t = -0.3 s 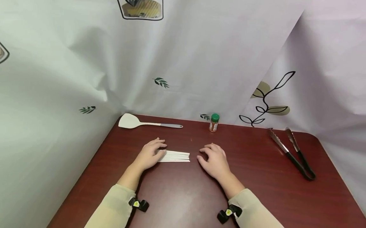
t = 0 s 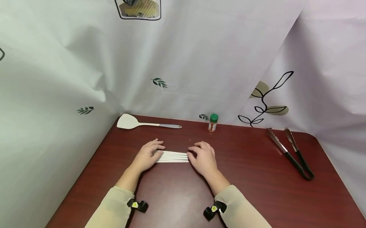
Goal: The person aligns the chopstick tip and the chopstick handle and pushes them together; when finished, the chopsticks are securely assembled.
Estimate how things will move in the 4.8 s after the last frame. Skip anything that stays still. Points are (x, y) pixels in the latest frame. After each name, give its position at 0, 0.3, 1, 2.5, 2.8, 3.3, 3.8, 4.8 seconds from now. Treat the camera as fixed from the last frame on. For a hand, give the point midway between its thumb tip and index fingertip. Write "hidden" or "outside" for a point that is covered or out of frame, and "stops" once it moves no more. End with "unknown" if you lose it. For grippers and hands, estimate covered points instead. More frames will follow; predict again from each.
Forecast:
white chopstick handle: (160, 151) (160, 151) (160, 151) (164, 153) (168, 152) (179, 151) (192, 151) (219, 150)
white chopstick tip: (178, 153) (178, 153) (179, 153) (184, 155) (189, 155) (200, 154) (213, 153) (240, 153)
left hand: (160, 151) (160, 153) (161, 153) (162, 155) (167, 155) (177, 154) (189, 153) (216, 152)
right hand: (186, 153) (183, 155) (182, 157) (186, 158) (191, 158) (201, 157) (213, 155) (240, 154)

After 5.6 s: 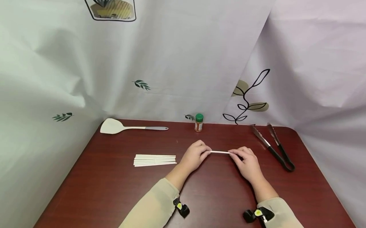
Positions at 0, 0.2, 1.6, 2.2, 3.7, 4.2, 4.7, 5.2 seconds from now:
white chopstick handle: (211, 151) (211, 151) (206, 148) (205, 148) (200, 149) stops
white chopstick tip: (229, 153) (229, 153) (237, 150) stops
left hand: (210, 153) (209, 153) (204, 149) (204, 149) (207, 147) (206, 148) (191, 151) (175, 151)
right hand: (229, 155) (229, 155) (240, 152) (241, 152) (242, 149) (230, 148) (213, 149) (193, 153)

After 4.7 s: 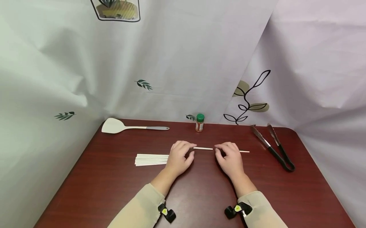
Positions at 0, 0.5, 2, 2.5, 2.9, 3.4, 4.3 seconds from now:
left hand: (193, 150) (177, 150) (146, 155) stops
right hand: (214, 149) (194, 153) (169, 156) (168, 159) (169, 160) (171, 158) (171, 157)

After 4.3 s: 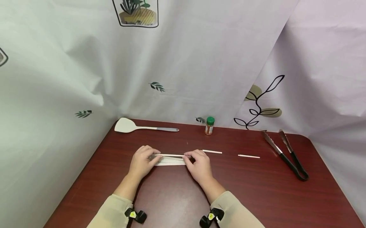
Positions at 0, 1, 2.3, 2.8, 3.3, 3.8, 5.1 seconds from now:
white chopstick handle: (161, 155) (182, 155) (203, 156) (213, 157) (220, 158) (220, 161) (218, 158)
white chopstick tip: (181, 156) (202, 156) (223, 157) (233, 159) (241, 161) stops
left hand: (158, 156) (178, 157) (198, 158) (209, 160) (216, 160) (219, 164) (217, 160)
right hand: (181, 158) (201, 159) (223, 159) (235, 161) (243, 163) (238, 167) (240, 165)

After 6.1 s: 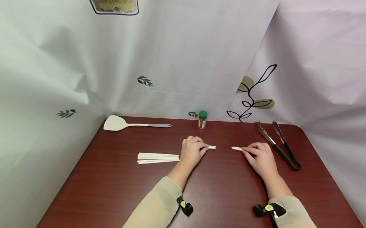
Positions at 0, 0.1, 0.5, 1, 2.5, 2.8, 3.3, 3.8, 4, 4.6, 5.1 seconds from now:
left hand: (206, 148) (207, 148) (206, 148) (206, 148) (206, 148) (205, 149) (195, 153) (181, 155) (174, 155) (148, 154) (140, 153)
right hand: (243, 151) (243, 151) (243, 150) (243, 151) (233, 150) (224, 150) (212, 150) (200, 153) (195, 153) (179, 155) (166, 156)

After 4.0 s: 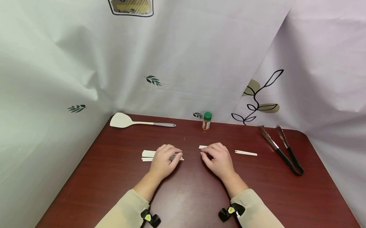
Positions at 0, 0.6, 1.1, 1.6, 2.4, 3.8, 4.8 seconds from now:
white chopstick: (152, 151) (152, 151) (152, 151) (152, 151) (161, 152) stops
left hand: (178, 154) (154, 151) (145, 151) (148, 152) (148, 153) (149, 153) (152, 153)
right hand: (200, 153) (183, 154) (170, 155) (171, 155) stops

